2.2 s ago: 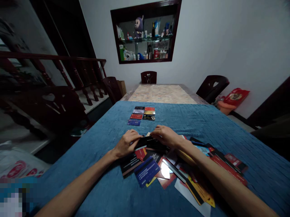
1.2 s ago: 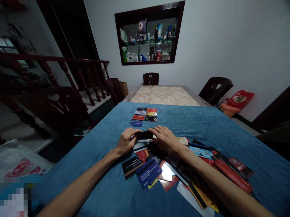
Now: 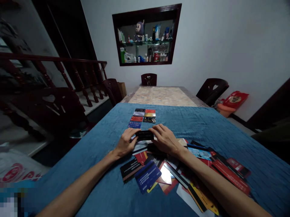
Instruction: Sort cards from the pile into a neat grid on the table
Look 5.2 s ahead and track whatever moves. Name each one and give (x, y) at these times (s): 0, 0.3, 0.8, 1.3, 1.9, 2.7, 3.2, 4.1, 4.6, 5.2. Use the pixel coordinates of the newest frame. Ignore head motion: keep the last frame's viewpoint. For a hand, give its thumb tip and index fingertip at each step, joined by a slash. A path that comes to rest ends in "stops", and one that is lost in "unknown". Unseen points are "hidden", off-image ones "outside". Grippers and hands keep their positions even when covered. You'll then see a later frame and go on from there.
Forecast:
black card with light lettering: (145, 135) (146, 133) (146, 126) (144, 120) (141, 108) stops
left hand: (137, 136)/(142, 131) (139, 137)/(143, 127) (140, 131)/(144, 121) (137, 124)/(142, 116) (135, 112)/(139, 107) (135, 110)/(138, 109) (135, 110)/(138, 111) (135, 111)/(139, 110) (135, 110)/(139, 108) (136, 108)/(138, 109)
right hand: (153, 137)/(149, 131) (153, 136)/(149, 129) (153, 131)/(149, 122) (150, 124)/(147, 117) (146, 112)/(144, 107) (145, 110)/(143, 107) (144, 111)/(143, 110) (145, 112)/(143, 110) (146, 110)/(144, 109) (149, 111)/(148, 111)

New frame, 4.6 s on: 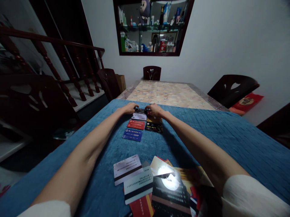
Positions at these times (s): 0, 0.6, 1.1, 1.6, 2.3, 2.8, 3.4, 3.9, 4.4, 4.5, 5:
gold card: hidden hidden hidden hidden outside outside outside outside (232, 214) (235, 216) outside
left hand: (133, 110)/(139, 108) (136, 109)/(138, 109) (137, 122)/(140, 122) (144, 139)/(148, 140) outside/(222, 213) outside outside outside (217, 215)/(220, 211) (218, 216)/(220, 212) outside
right hand: (148, 112)/(145, 110) (152, 114)/(151, 113) (157, 122)/(154, 124) (171, 145)/(169, 148) (235, 209)/(228, 207) outside outside outside outside/(241, 216) outside outside

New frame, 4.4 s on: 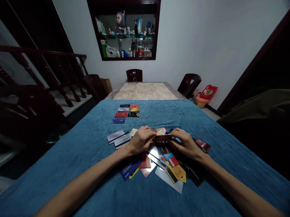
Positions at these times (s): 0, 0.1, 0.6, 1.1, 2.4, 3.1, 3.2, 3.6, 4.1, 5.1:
gold card: (163, 138) (163, 138) (162, 135) (161, 133) (161, 136) (157, 134) (156, 134) (154, 133) (150, 128) (137, 112)
left hand: (154, 137)/(157, 137) (154, 137)/(157, 137) (158, 138)/(161, 138) (155, 134)/(159, 135) (153, 137)/(156, 136) (149, 132)/(153, 132) (149, 132)/(152, 131) (147, 131)/(151, 129) (142, 133)/(148, 122) (132, 116)/(135, 110)
right hand: (170, 140)/(167, 139) (170, 139)/(167, 139) (167, 136)/(163, 137) (164, 138)/(163, 139) (170, 133)/(167, 133) (164, 136)/(159, 129) (164, 136)/(159, 128) (162, 135)/(157, 127) (156, 132)/(153, 124) (143, 115)/(141, 111)

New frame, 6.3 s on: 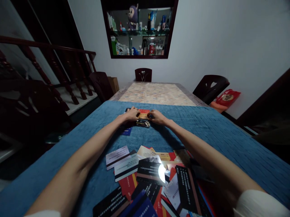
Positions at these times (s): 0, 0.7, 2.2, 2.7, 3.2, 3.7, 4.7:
black card with brown stripe: (188, 189) (188, 189) (185, 144) (188, 150) (191, 152) stops
left hand: (137, 118)/(139, 117) (136, 119)/(139, 119) (172, 188)/(179, 182) (197, 211)/(205, 200) (187, 207)/(191, 195) (180, 212)/(185, 206) outside/(183, 211)
right hand: (149, 119)/(148, 118) (148, 119)/(147, 116) (184, 158)/(175, 145) (197, 155)/(187, 146) (208, 212)/(203, 192) outside/(199, 205) outside

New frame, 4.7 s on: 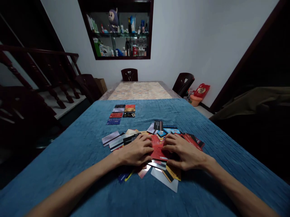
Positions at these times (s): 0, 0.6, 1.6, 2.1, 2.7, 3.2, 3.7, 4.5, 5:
red card with gold emblem: (158, 150) (158, 146) (157, 145) (158, 144) (157, 143) (155, 140) (153, 137) (134, 128) (128, 122)
left hand: (153, 158)/(153, 156) (152, 150)/(153, 153) (146, 145)/(155, 144) (147, 145)/(158, 141) (147, 144)/(157, 142) (144, 141)/(153, 136) (143, 138)/(151, 132) (129, 132)/(133, 123) (124, 126)/(125, 122)
right hand: (167, 161)/(165, 156) (167, 151)/(163, 153) (168, 146)/(159, 142) (168, 146)/(158, 140) (168, 145)/(157, 137) (163, 143)/(157, 135) (162, 142)/(156, 132) (141, 132)/(138, 124) (134, 126)/(133, 122)

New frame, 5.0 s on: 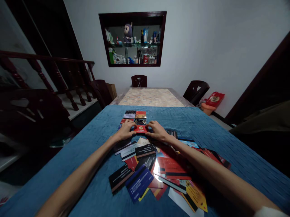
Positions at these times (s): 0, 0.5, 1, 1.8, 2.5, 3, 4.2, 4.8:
left hand: (135, 133)/(137, 129) (135, 131)/(137, 129) (136, 130)/(137, 129) (134, 130)/(137, 129) (135, 127)/(137, 127) (137, 140)/(139, 141) (115, 156)/(129, 146) (134, 171)/(135, 153)
right hand: (146, 134)/(145, 129) (144, 131)/(145, 129) (144, 132)/(144, 129) (144, 131)/(144, 128) (152, 131)/(151, 129) (153, 141)/(150, 141) (152, 154)/(144, 150) (141, 158)/(138, 155)

